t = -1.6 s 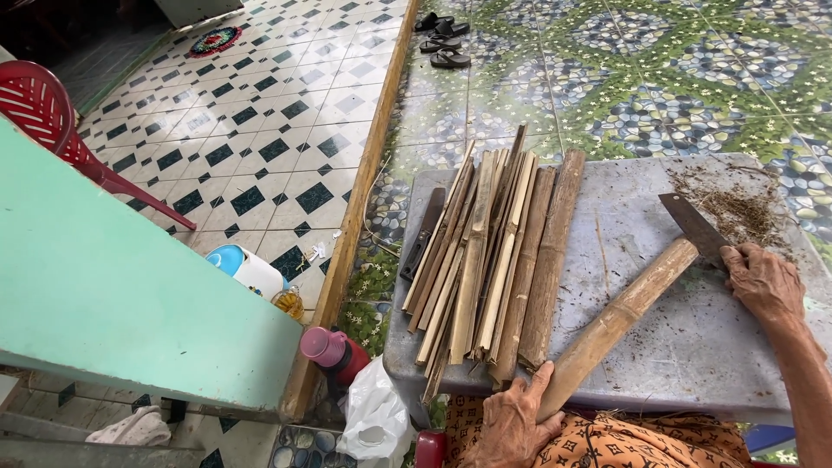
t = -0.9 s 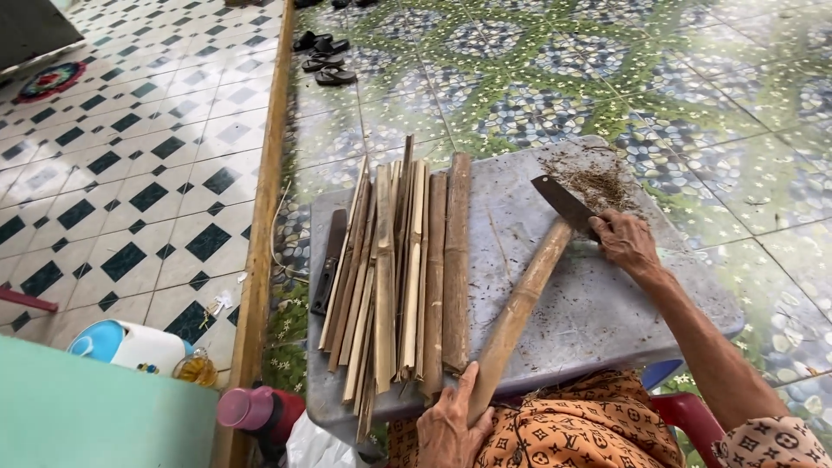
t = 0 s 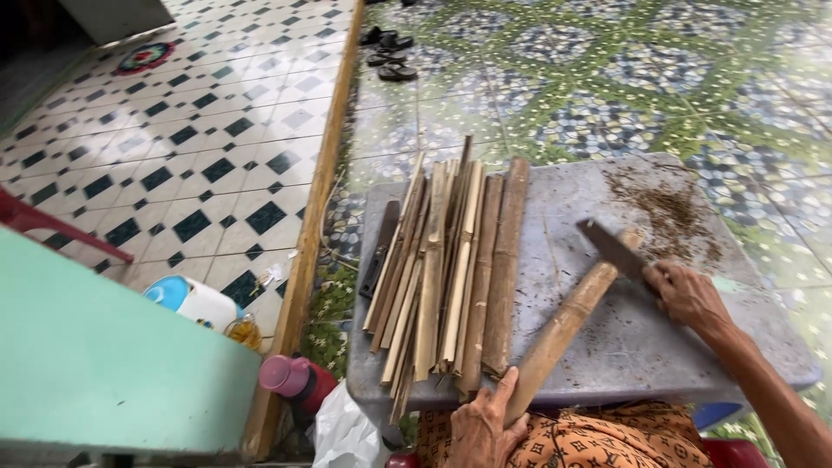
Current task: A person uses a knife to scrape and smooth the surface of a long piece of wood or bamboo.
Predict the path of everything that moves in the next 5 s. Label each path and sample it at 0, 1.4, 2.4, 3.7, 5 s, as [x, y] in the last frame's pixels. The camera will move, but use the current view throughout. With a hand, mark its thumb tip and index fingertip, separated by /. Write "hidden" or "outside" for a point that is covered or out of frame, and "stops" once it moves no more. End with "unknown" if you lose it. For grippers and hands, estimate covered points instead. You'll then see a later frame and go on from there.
broad dark knife with a hole in the blade: [618, 254] [587, 270] stops
right hand: [650, 271]/[647, 283] [625, 289]/[629, 294] [621, 288]/[625, 291] stops

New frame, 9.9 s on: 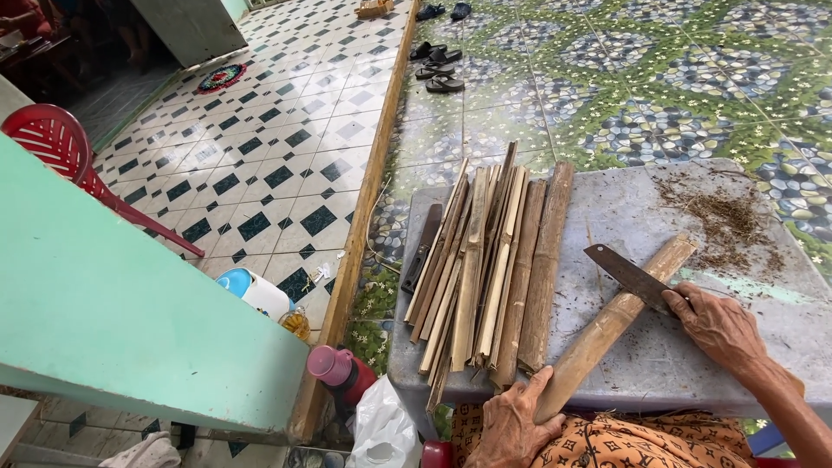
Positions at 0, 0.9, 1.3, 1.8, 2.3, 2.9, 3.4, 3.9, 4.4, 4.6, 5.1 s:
broad dark knife with a hole in the blade: [630, 277] [631, 277] [630, 276] [633, 276] [687, 233] [674, 239] [647, 271] [672, 260] [637, 287] [681, 260] [675, 268]
right hand: [670, 296]/[674, 297] [670, 296]/[673, 298] [670, 296]/[674, 295] [678, 297]/[673, 289] [722, 249]/[733, 269] [705, 259]/[716, 271] [684, 285]/[684, 301] [707, 284]/[716, 298] [676, 310]/[681, 315] [719, 284]/[727, 295] [713, 294]/[715, 299]

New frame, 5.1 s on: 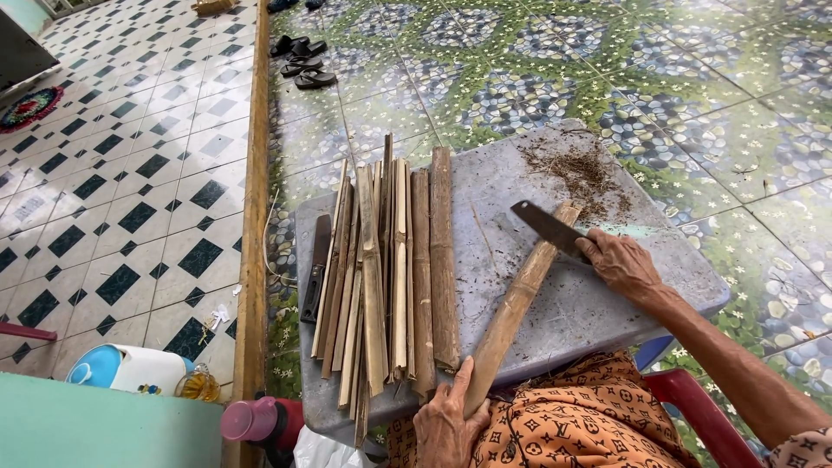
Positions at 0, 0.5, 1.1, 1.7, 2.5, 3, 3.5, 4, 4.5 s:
broad dark knife with a hole in the blade: [551, 229] [547, 229] [533, 250] [550, 237] [533, 269] [536, 258] [542, 257] [526, 289] [548, 253]
right hand: [584, 245]/[587, 248] [579, 247]/[585, 252] [569, 265]/[577, 272] [582, 255]/[590, 264] [578, 286]/[577, 287] [576, 274]/[579, 278] [575, 277]/[584, 284] [569, 304]/[572, 307] [586, 267]/[591, 271]

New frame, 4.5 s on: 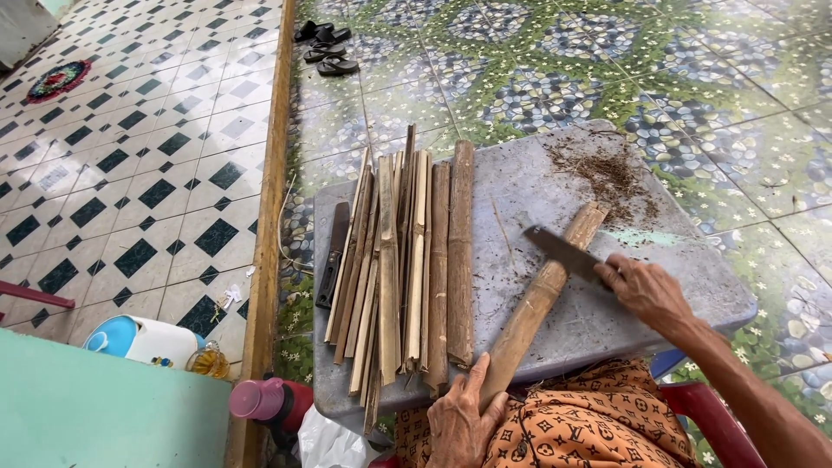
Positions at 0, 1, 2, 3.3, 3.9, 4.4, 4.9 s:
broad dark knife with a hole in the blade: [567, 255] [552, 257] [534, 272] [544, 258] [554, 258] [552, 256] [545, 253]
right hand: [606, 272]/[611, 276] [591, 276]/[594, 282] [576, 286]/[578, 287] [582, 277]/[584, 278] [587, 281]/[596, 286] [587, 277]/[591, 274] [584, 271]/[585, 270]

